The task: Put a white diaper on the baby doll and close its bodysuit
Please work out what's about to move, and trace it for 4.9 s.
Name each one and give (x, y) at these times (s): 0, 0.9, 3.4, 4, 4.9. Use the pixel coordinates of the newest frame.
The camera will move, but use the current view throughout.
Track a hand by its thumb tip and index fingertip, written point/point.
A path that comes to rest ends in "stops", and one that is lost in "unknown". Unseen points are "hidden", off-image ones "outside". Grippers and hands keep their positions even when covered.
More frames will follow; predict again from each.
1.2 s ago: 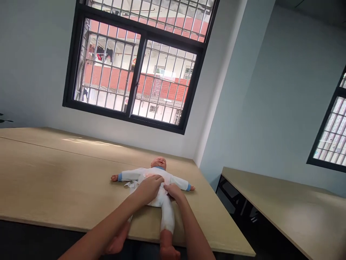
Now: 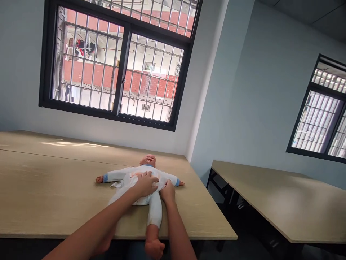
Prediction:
left hand: (156, 186)/(158, 182) (157, 189)/(161, 185) (127, 204)/(127, 192) (121, 192)/(118, 186) (120, 187)/(118, 182)
right hand: (162, 186)/(163, 184) (164, 186)/(167, 182) (132, 181)/(131, 178) (130, 174)/(131, 177) (129, 181)/(126, 178)

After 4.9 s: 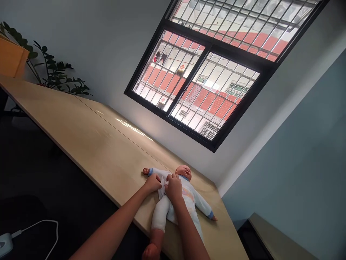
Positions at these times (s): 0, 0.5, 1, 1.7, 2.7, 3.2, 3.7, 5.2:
white diaper with colorful print: (175, 203) (175, 205) (179, 202) (182, 199) (181, 205) (181, 206) (181, 206) (185, 205)
left hand: (160, 187)/(160, 181) (159, 185)/(159, 178) (171, 184)/(168, 180) (178, 191)/(180, 186) unknown
right hand: (168, 186)/(167, 182) (165, 189)/(167, 196) (169, 189)/(168, 176) (182, 186)/(180, 180) (181, 190)/(180, 188) (181, 189)/(180, 188) (180, 191)/(180, 189) (202, 187)/(201, 190)

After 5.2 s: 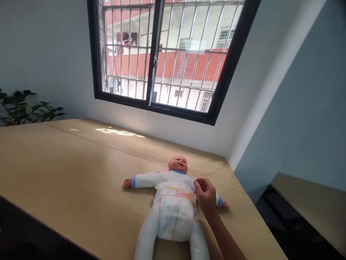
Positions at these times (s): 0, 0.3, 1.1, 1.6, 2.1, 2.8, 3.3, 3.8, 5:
white diaper with colorful print: (176, 212) (174, 212) (182, 207) (173, 208) (171, 213) (171, 209) (175, 197) (174, 202) (174, 203)
right hand: (194, 181)/(195, 183) (194, 188)/(198, 197) (202, 205)/(204, 207) (203, 205)/(204, 208) (189, 196)/(188, 200) (189, 195)/(193, 201) (187, 186)/(193, 194) (191, 190)/(197, 196) (205, 195)/(214, 205)

